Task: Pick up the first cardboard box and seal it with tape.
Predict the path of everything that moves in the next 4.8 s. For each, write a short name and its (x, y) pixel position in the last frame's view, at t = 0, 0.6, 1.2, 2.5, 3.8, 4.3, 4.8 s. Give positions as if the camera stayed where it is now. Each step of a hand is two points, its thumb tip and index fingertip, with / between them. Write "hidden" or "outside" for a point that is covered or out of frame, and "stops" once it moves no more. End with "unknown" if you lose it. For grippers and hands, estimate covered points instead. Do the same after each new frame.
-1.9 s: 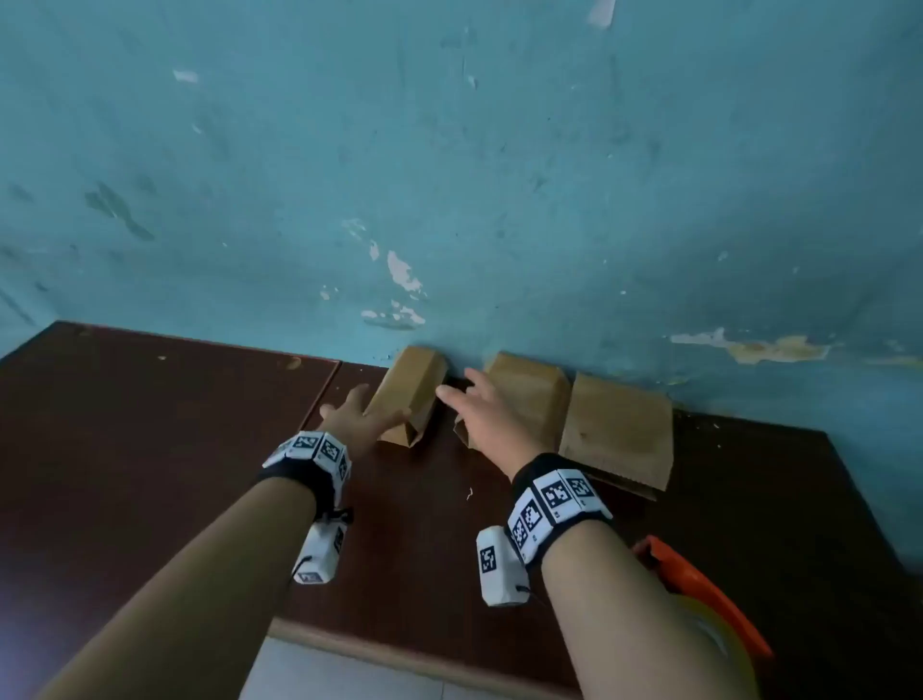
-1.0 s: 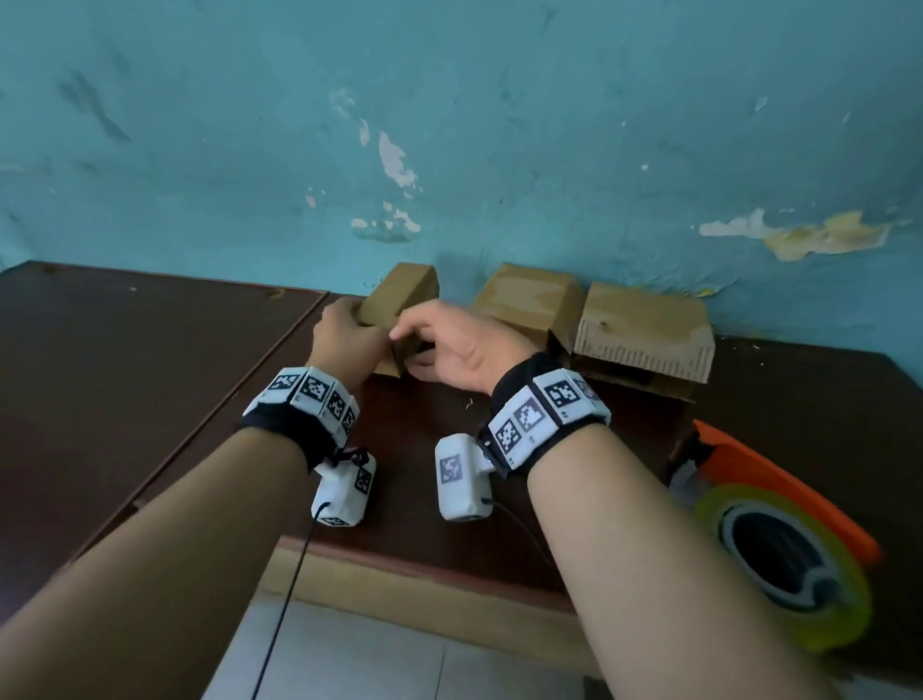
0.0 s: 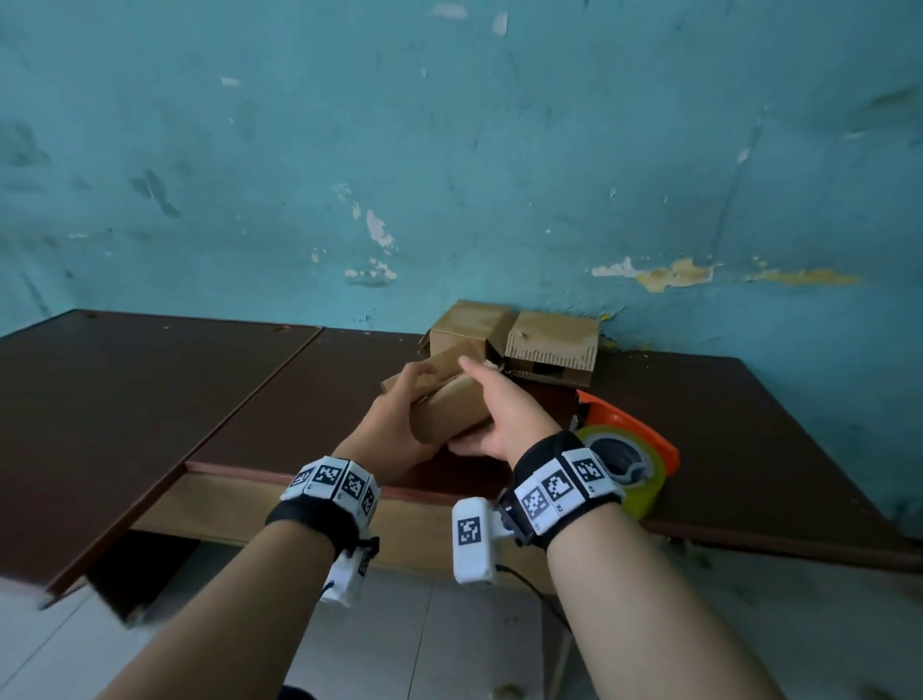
small narrow cardboard box: (444, 400) (470, 424) (470, 439) (466, 454) (461, 462) stops
orange tape dispenser with yellowish tape roll: (623, 455) (623, 455) (623, 455) (555, 385) (464, 406) stops
left hand: (445, 446)/(437, 378) (448, 428)/(435, 368) (451, 436)/(439, 403) (447, 474)/(443, 418) (415, 419)/(416, 418) (382, 402)/(397, 417) (385, 405)/(394, 410)
right hand: (445, 357)/(463, 386) (500, 410)/(517, 421) (505, 414)/(519, 423) (578, 379)/(589, 369) (504, 392)/(460, 357) (495, 390)/(451, 360) (492, 397)/(450, 363)

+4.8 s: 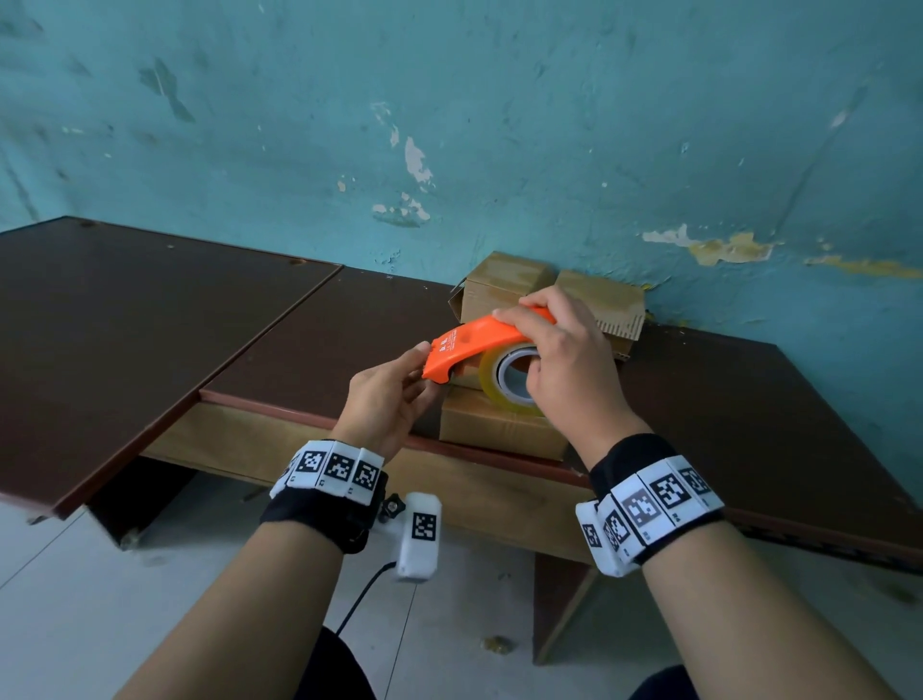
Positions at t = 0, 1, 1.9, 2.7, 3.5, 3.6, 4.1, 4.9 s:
left hand: (427, 350)/(435, 357) (423, 365)/(432, 374) (423, 372)/(426, 375) (439, 371)/(439, 362) (434, 387)/(410, 373) (430, 386)/(423, 382) (430, 391)/(432, 387) (431, 398)/(436, 392)

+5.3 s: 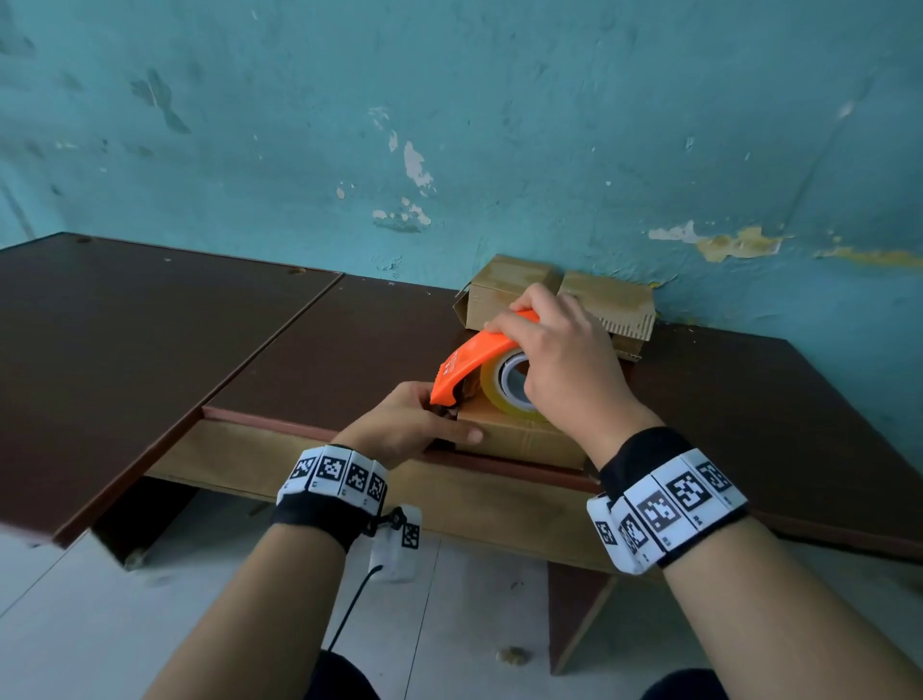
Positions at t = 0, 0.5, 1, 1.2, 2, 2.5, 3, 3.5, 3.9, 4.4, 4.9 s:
small narrow cardboard box: (519, 430) (528, 429) (551, 434) (553, 436) (560, 438) (556, 431) (553, 429) (533, 424) (499, 416) stops
orange tape dispenser with yellowish tape roll: (506, 369) (516, 369) (547, 373) (555, 374) (571, 375) (609, 376) (648, 401) (656, 411) (625, 412) (618, 415) (630, 413)
left hand: (478, 443)/(472, 421) (490, 431)/(489, 409) (511, 437)/(508, 405) (509, 442)/(501, 427) (521, 450)/(504, 422) (510, 453)/(490, 411) (510, 452)/(487, 413) (483, 444)/(459, 407) (470, 440)/(446, 365) (575, 459)/(525, 374) (555, 453)/(539, 387)
right hand: (544, 353)/(499, 325) (546, 345)/(503, 324) (575, 341)/(525, 324) (589, 347)/(532, 326) (607, 353)/(550, 325) (657, 360)/(605, 319) (705, 403)/(660, 351) (705, 413)/(666, 363) (668, 413)/(634, 362) (660, 416)/(627, 364) (665, 402)/(640, 367)

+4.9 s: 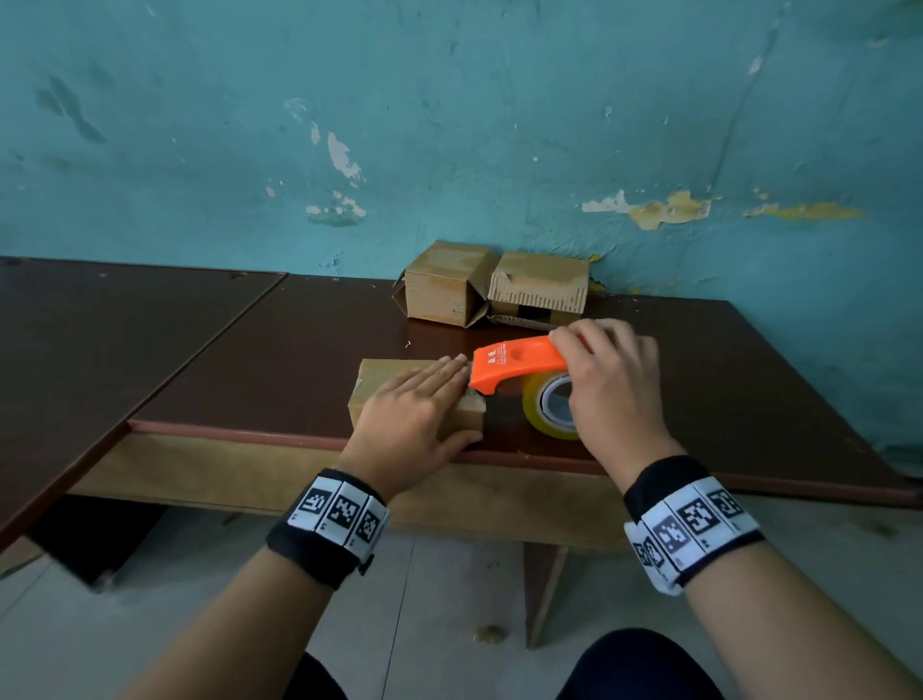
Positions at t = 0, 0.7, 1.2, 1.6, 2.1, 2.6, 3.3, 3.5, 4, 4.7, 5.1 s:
small narrow cardboard box: (417, 398) (414, 398) (395, 394) (394, 393) (391, 392) (389, 391) (391, 395) (392, 395) (408, 392) (430, 405) (444, 414)
orange tape dispenser with yellowish tape roll: (549, 385) (572, 384) (537, 386) (515, 378) (576, 384) (556, 389) (570, 392) (570, 392) (570, 392) (559, 387) (576, 391)
left hand: (481, 432)/(466, 368) (475, 428)/(463, 361) (450, 430)/(448, 360) (451, 436)/(446, 354) (450, 431)/(443, 357) (450, 410)/(444, 358) (330, 376)/(354, 386) (325, 378)/(346, 410) (346, 381)/(316, 389) (398, 431)/(396, 373) (420, 431)/(412, 384)
right hand: (587, 372)/(561, 340) (609, 377)/(581, 339) (571, 365)/(534, 355) (499, 352)/(485, 361) (586, 375)/(605, 381) (556, 361)/(574, 324) (439, 401)/(455, 365) (444, 396)/(460, 364) (466, 409)/(476, 393) (541, 366)/(548, 349) (596, 373)/(622, 392)

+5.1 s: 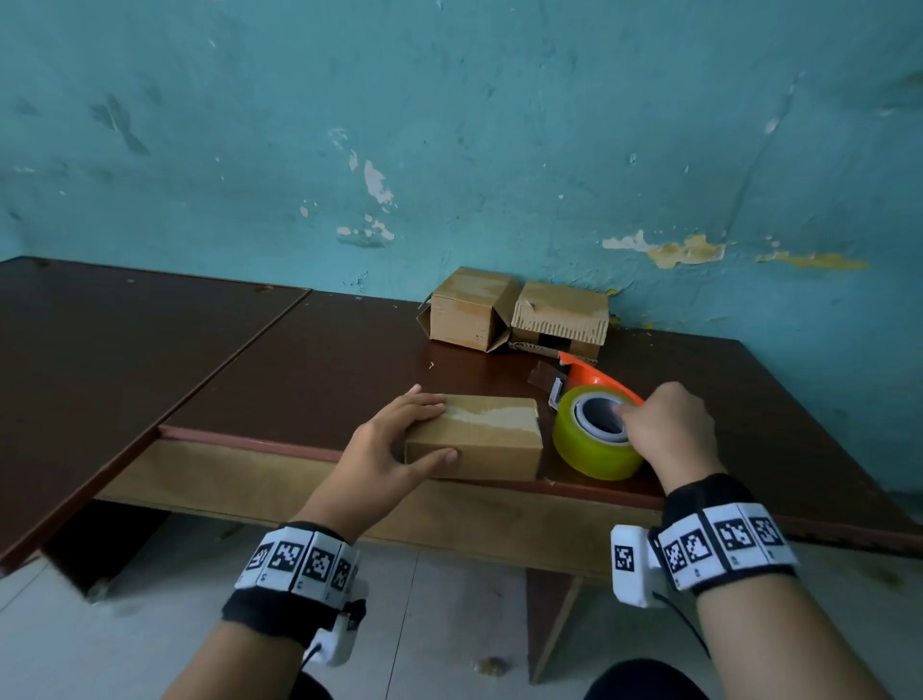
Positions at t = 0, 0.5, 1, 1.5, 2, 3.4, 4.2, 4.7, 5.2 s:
small narrow cardboard box: (475, 436) (478, 439) (477, 441) (477, 444) (477, 444) (477, 447) (495, 451) stops
orange tape dispenser with yellowish tape roll: (598, 420) (559, 361) (514, 376) (493, 383) (479, 384) (468, 386) (496, 392) (550, 388) (579, 400)
left hand: (453, 452)/(444, 405) (455, 455)/(448, 407) (457, 455)/(447, 408) (394, 399)/(422, 404) (397, 421)/(412, 425) (435, 456)/(415, 458) (462, 462)/(440, 450) (460, 467)/(405, 458) (457, 466)/(402, 457)
right hand: (619, 404)/(645, 424) (587, 350)/(606, 333) (544, 375)/(556, 337) (526, 381)/(504, 326) (517, 376)/(489, 326) (501, 377)/(472, 332) (535, 364)/(499, 331) (609, 368)/(571, 328) (640, 393)/(610, 343)

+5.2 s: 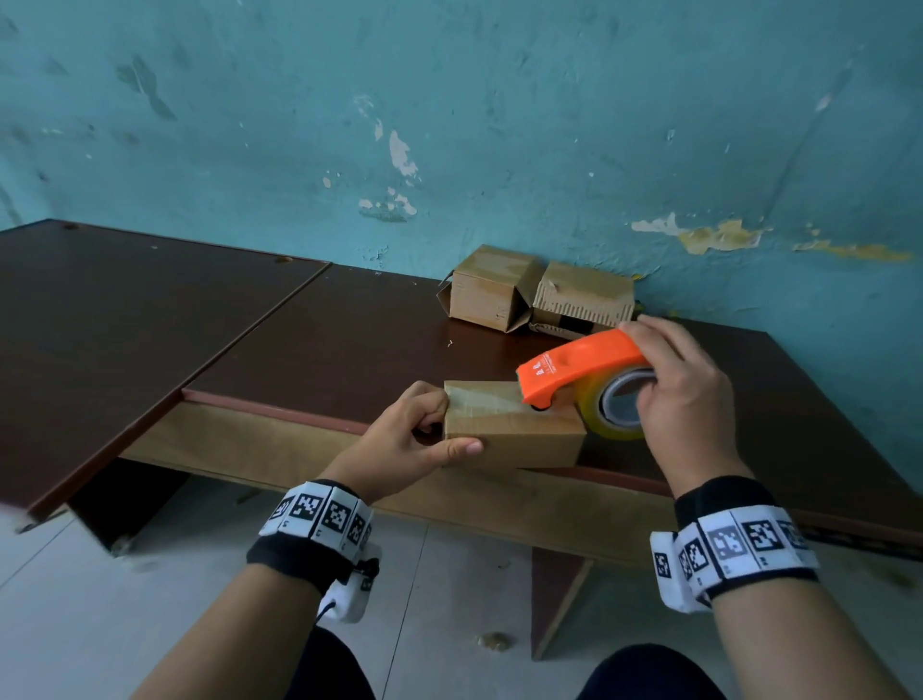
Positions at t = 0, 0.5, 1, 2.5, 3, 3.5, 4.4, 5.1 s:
small narrow cardboard box: (512, 424) (487, 411) (473, 403) (457, 409) (459, 407) (456, 408) (451, 407) (442, 405)
orange tape dispenser with yellowish tape roll: (601, 384) (624, 400) (607, 401) (618, 401) (622, 400) (607, 395) (595, 372) (584, 368)
left hand: (475, 443)/(421, 431) (453, 428)/(425, 402) (483, 446)/(434, 375) (515, 449)/(502, 389) (518, 452)/(508, 392) (516, 451)/(508, 389) (513, 449)/(507, 388) (507, 467)/(499, 384)
right hand: (666, 379)/(638, 327) (674, 404)/(655, 350) (660, 403)/(641, 350) (674, 406)/(645, 347) (675, 409)/(646, 350) (642, 384)/(614, 344) (597, 342)/(583, 344) (576, 336)/(563, 350)

